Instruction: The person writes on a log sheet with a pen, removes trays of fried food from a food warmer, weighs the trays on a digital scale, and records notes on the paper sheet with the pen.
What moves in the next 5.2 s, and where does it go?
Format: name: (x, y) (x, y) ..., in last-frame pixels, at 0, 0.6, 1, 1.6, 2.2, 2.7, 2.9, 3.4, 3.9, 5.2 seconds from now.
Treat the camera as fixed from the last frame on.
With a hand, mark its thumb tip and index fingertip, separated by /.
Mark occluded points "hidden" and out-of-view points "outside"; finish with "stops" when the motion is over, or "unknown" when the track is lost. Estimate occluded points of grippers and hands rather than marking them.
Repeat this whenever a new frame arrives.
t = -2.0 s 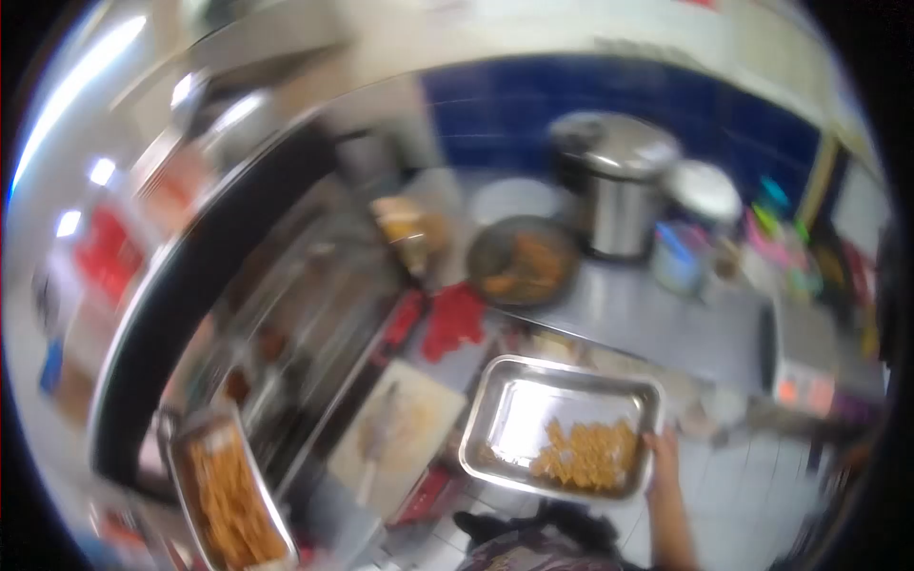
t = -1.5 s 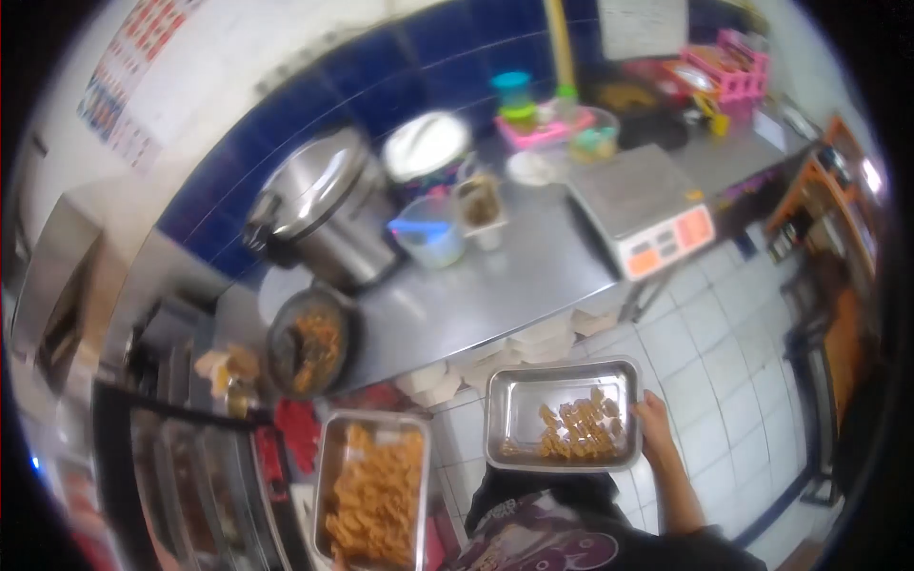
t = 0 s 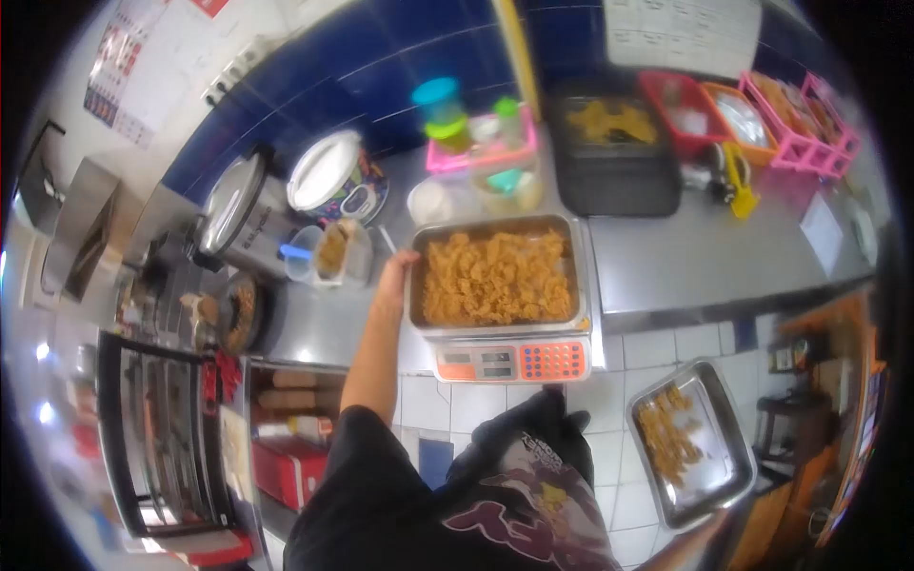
steel tray with a few fried pieces: (691, 443) (701, 372) (693, 316) (707, 300) (686, 277) (698, 275) stops
white pen with black tip: (388, 241) (429, 465) (464, 483) (560, 451) (594, 395) hidden hidden hidden hidden (847, 225)
left hand: (411, 251)/(422, 256) (437, 459)/(435, 464) (473, 478)/(464, 484) (581, 439)/(579, 437) (610, 391)/(612, 398) (714, 372)/(712, 378) (790, 360)/(782, 375) unknown
right hand: (722, 500)/(722, 488) (769, 402)/(765, 398) (767, 331)/(760, 326) (756, 295)/(742, 293) (745, 261)/(732, 261) (761, 267)/(750, 261) (800, 350)/(788, 355) (798, 446)/(791, 442) (833, 413)/(829, 417) (860, 231)/(862, 231)

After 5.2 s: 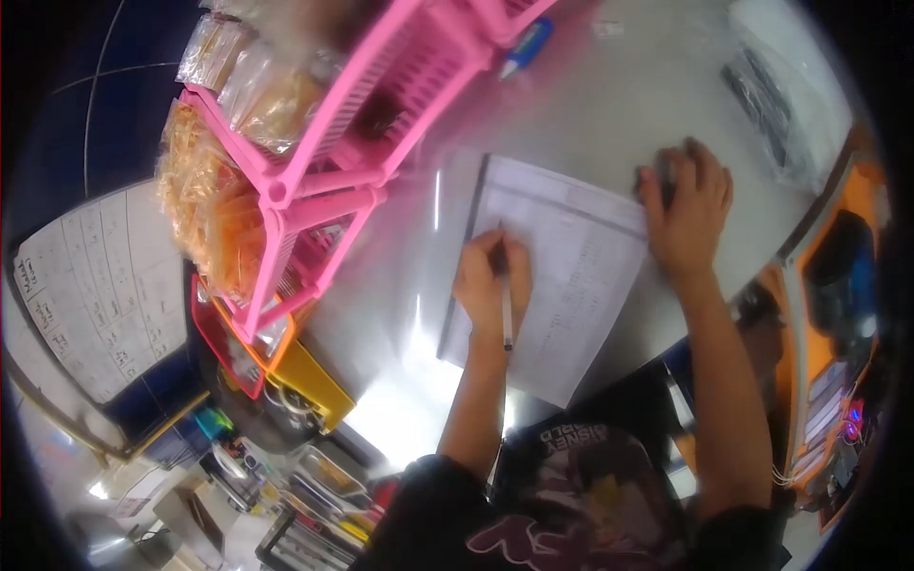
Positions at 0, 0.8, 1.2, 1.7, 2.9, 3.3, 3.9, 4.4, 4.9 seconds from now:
steel tray full of fried food: (297, 498) (297, 498) (297, 498) (297, 498) (297, 498) (297, 498) (294, 475) (352, 534) (390, 527)
steel tray with a few fried pieces: (331, 474) (331, 474) (331, 474) (331, 474) (331, 474) (331, 474) (317, 439) (294, 467) (290, 452)
white pen with black tip: (506, 297) (569, 319) (590, 322) (586, 317) hidden (378, 501) hidden hidden (420, 532)
left hand: (509, 238)/(497, 237) (589, 260)/(580, 255) (621, 266)/(611, 264) (622, 264)/(610, 266) (480, 425)/(484, 415) (365, 503)/(368, 496) (311, 477)/(313, 474) (374, 530)/(373, 530) (410, 522)/(411, 521)
right hand: (648, 173)/(671, 152) (649, 174)/(672, 154) (651, 175)/(673, 154) (651, 175)/(671, 154) (643, 141)/(655, 122) (468, 222)/(473, 211) (323, 410)/(323, 401) (286, 459)/(284, 448) (285, 459)/(293, 447)

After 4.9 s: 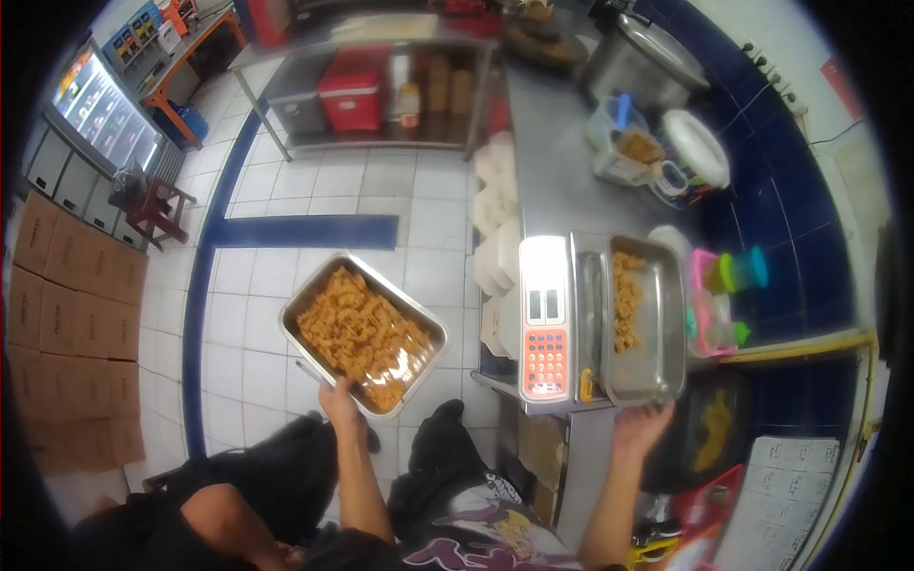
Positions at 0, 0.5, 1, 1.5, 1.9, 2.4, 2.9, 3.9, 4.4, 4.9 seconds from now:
steel tray full of fried food: (363, 334) (386, 312) (425, 294) (559, 432) outside (586, 530) (591, 520) stops
steel tray with a few fried pieces: (643, 320) (641, 326) (636, 319) (551, 564) outside outside stops
white pen with black tip: (310, 373) (321, 353) (340, 329) (407, 425) outside outside outside outside outside outside
left hand: (347, 378)/(343, 367) (359, 358)/(352, 345) (384, 343)/(375, 324) (461, 462)/(460, 404) outside (547, 561)/(538, 549) outside outside outside outside
right hand: (670, 406)/(653, 397) (656, 459)/(631, 461) (664, 384)/(656, 380) outside outside outside outside outside stops

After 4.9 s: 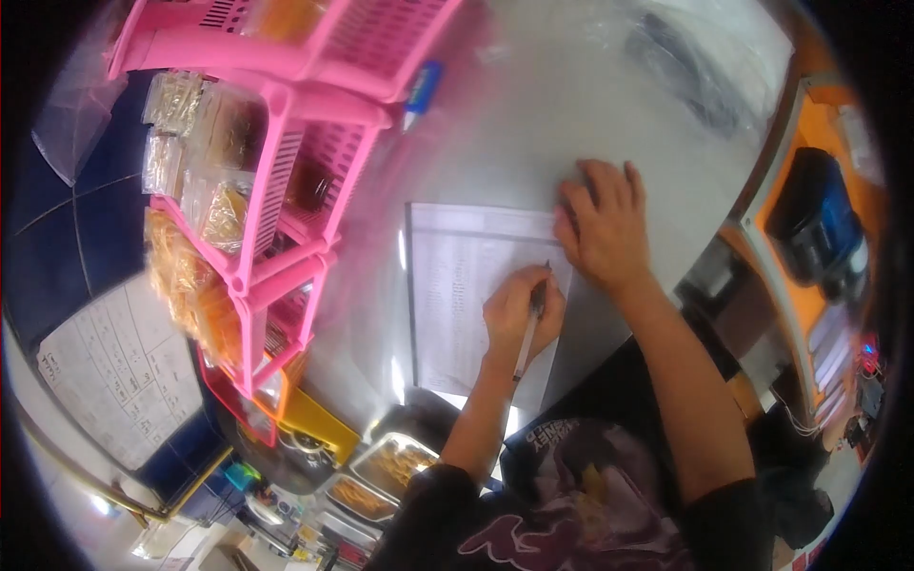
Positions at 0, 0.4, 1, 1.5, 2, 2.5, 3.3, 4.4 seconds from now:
white pen with black tip: (531, 325) (529, 320) (529, 318) (519, 321) (505, 319) (507, 322) (508, 323) (533, 313)
left hand: (552, 273)/(539, 271) (549, 266)/(536, 269) (550, 266)/(538, 271) (546, 268)/(535, 273) (538, 270)/(528, 275) (537, 271)/(523, 280) (538, 271)/(524, 278) (552, 263)/(539, 268)

